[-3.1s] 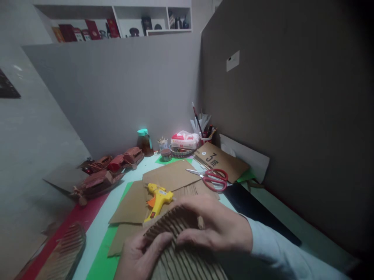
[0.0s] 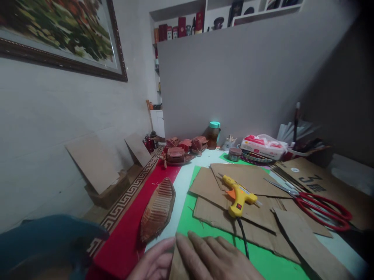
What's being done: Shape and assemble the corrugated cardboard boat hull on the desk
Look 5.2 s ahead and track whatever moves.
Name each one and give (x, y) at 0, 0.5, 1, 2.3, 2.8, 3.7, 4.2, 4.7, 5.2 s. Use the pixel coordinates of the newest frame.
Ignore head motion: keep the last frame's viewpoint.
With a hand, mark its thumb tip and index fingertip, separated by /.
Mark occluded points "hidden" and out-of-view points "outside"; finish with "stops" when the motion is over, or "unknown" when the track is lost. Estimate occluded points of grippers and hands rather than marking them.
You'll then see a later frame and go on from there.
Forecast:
curved tan cardboard piece: hidden hidden (219, 207) (168, 227) (174, 228) (169, 229) (170, 225) stops
brown corrugated cardboard boat hull: (158, 210) (158, 210) (169, 212) (144, 235) (150, 237) (148, 238) (146, 233) (146, 228) (147, 228)

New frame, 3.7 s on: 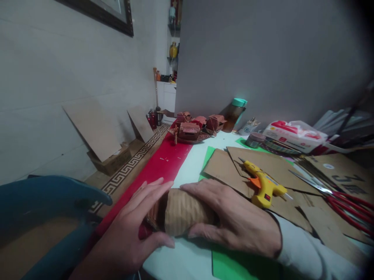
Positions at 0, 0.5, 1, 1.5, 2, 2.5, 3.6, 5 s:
curved tan cardboard piece: (187, 212) (187, 208) (185, 206) (186, 206) (186, 204) (187, 203) (191, 211) (205, 215)
brown corrugated cardboard boat hull: (158, 215) (149, 209) (146, 202) (146, 201) (144, 202) (150, 206) (166, 229) (189, 201)
left hand: (170, 232)/(170, 186) (171, 219)/(174, 187) (172, 211)/(178, 185) (173, 212)/(177, 187) (175, 216)/(176, 183) (169, 207)/(182, 185) (172, 213)/(187, 191) (202, 218)/(212, 186)
right hand: (189, 236)/(178, 193) (190, 231)/(181, 187) (191, 219)/(182, 190) (192, 215)/(185, 194) (192, 213)/(188, 197) (192, 211)/(189, 198) (204, 214)/(193, 186) (259, 212)/(237, 205)

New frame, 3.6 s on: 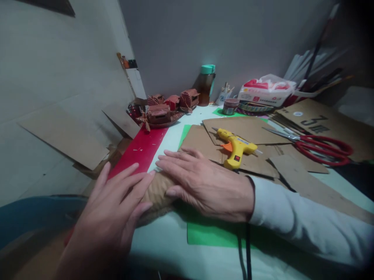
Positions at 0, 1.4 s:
curved tan cardboard piece: (158, 193) (167, 193)
brown corrugated cardboard boat hull: (153, 215) (179, 177)
left hand: (142, 200)/(153, 175) (166, 197)/(172, 163)
right hand: (166, 193)/(157, 169) (219, 175)/(199, 175)

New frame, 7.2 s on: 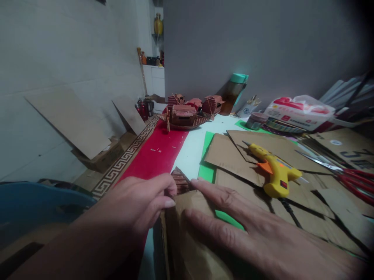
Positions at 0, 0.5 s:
left hand: (171, 195)/(172, 208) (160, 191)/(167, 190)
right hand: (225, 247)/(183, 207) outside/(181, 212)

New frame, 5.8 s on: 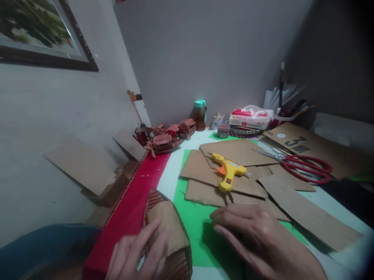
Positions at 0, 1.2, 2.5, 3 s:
curved tan cardboard piece: (167, 229) (158, 251) (167, 258) (166, 256)
brown corrugated cardboard boat hull: (168, 237) (168, 266) (178, 260) (175, 257)
left hand: (152, 247)/(164, 227) (160, 241)/(164, 240) (164, 272)/(178, 232) (168, 269)/(177, 230)

